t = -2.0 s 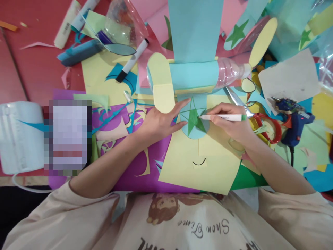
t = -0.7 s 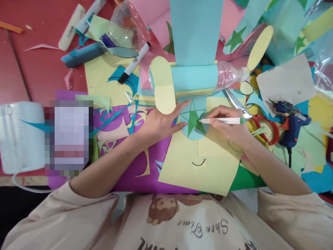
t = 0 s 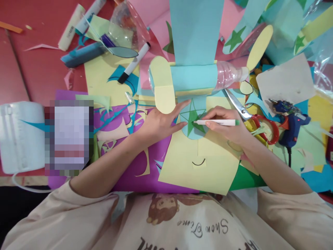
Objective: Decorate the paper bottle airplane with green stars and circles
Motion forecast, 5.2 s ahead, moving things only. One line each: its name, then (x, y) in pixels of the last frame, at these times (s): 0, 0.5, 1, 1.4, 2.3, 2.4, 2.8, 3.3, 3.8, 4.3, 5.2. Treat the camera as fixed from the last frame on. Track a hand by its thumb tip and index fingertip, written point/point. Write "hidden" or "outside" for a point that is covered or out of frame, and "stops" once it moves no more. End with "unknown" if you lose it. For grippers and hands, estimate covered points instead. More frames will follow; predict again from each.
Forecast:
white marker with green tip: (216, 122) (227, 111) (216, 108) (215, 108) (215, 113) (215, 112) (215, 114) (214, 114) (213, 114) (214, 114) (214, 111)
left hand: (183, 122)/(187, 102) (183, 122)/(187, 102) (182, 122)/(187, 96) stops
right hand: (205, 123)/(204, 124) (218, 105)/(213, 109) (212, 108)/(205, 103) (211, 109)/(204, 104) (209, 112)/(202, 110) (210, 111)/(203, 108) (208, 113)/(201, 111) (208, 113)/(201, 110) (208, 114)/(201, 111) (208, 113)/(202, 112) (210, 112)/(203, 107)

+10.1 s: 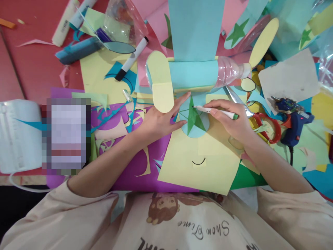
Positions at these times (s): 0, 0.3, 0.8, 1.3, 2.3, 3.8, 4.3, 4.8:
white marker with green tip: (216, 112) (216, 111) (217, 111) (218, 112) (229, 111) (227, 114) stops
left hand: (182, 120)/(186, 94) (182, 121)/(187, 94) (182, 121)/(188, 94) (182, 120)/(187, 95) (187, 124)/(189, 120) (187, 128)/(195, 124) stops
right hand: (210, 110)/(204, 109) (210, 110)/(204, 109) (211, 110)/(204, 110) (211, 109)/(204, 111) (216, 105)/(212, 109) (210, 111)/(209, 113) (212, 110)/(212, 112) (210, 112)/(210, 115)

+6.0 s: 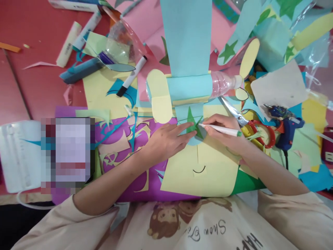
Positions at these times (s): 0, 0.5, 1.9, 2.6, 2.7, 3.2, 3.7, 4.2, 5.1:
right hand: (204, 130)/(203, 129) (205, 130)/(204, 131) (208, 122)/(209, 123) (204, 131)/(203, 130) (203, 130)/(202, 129) (203, 130)/(203, 130) (204, 129)/(203, 128) (207, 122)/(209, 123) (205, 124)/(206, 124)

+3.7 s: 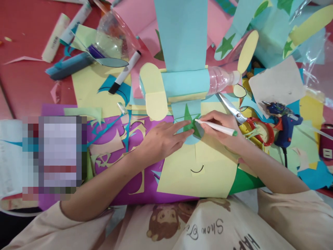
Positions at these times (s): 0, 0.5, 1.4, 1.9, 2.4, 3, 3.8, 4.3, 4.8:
right hand: (201, 127)/(201, 126) (205, 120)/(207, 121) (203, 122)/(204, 122) (201, 125)/(201, 125) (201, 126)/(201, 126) (203, 123)/(203, 122) (199, 128)/(199, 125) (203, 122)/(202, 121) (200, 127)/(198, 124)

